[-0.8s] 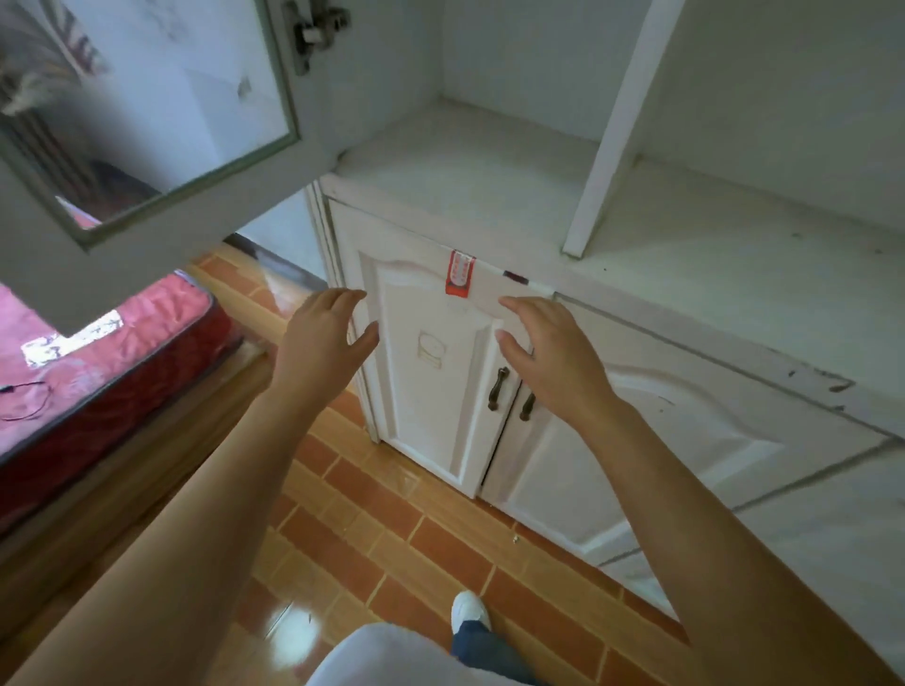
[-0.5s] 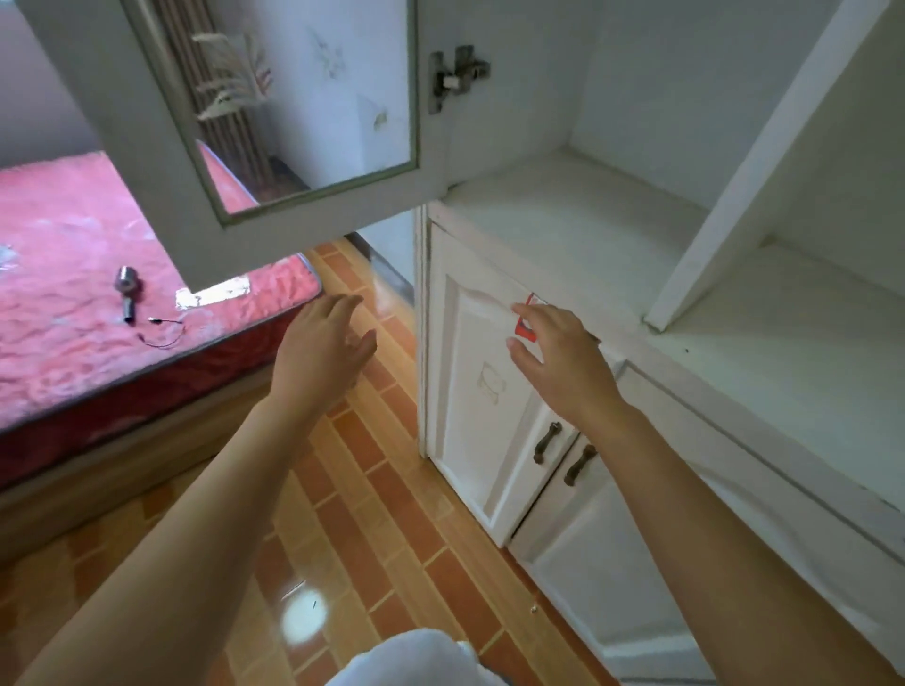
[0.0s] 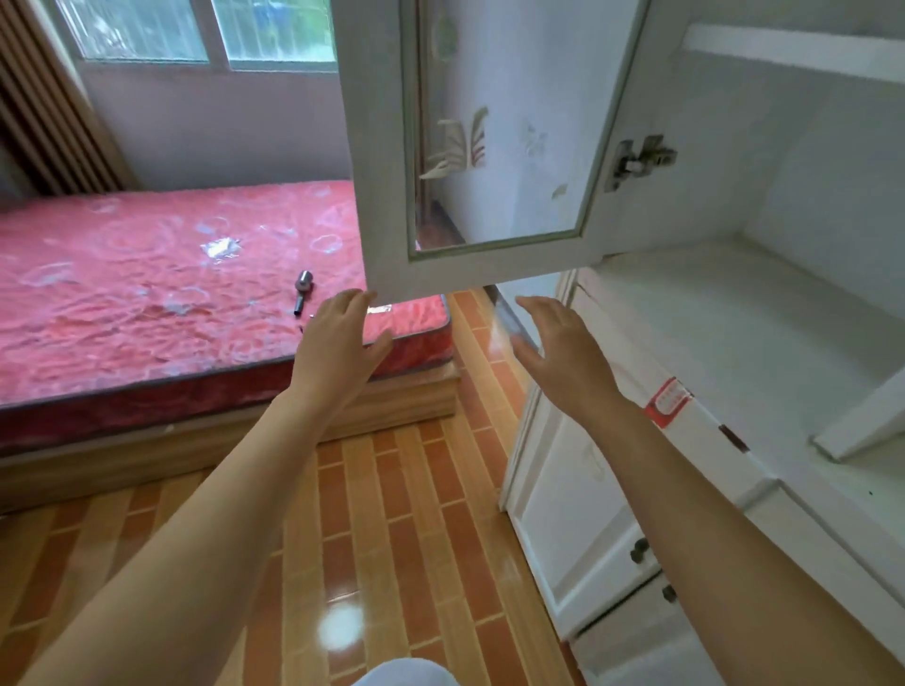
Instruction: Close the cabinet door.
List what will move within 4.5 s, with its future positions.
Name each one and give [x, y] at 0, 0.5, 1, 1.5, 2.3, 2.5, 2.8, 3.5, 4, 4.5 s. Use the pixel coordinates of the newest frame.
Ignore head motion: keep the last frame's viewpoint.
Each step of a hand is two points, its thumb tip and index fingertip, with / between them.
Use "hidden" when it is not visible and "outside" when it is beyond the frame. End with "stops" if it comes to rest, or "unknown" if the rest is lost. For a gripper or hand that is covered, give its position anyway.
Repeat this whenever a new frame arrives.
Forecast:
white glass-paneled cabinet door: [509, 120] [509, 120] [507, 114] [511, 121] [621, 172] [680, 176] [734, 164] [780, 149] [788, 146] [788, 144]
left hand: [386, 329]/[369, 290] [378, 298]/[352, 238] [352, 289]/[368, 242] [358, 300]/[387, 273] [519, 376]/[549, 364] [620, 384]/[629, 360] [724, 395]/[698, 377] [863, 404]/[847, 257] outside/[891, 254] outside/[897, 257]
right hand: [514, 329]/[517, 295] [440, 297]/[448, 245] [436, 314]/[436, 259] [437, 340]/[439, 276] [573, 443]/[579, 361] [631, 457]/[634, 375] [696, 473]/[680, 390] [900, 472]/outside outside outside

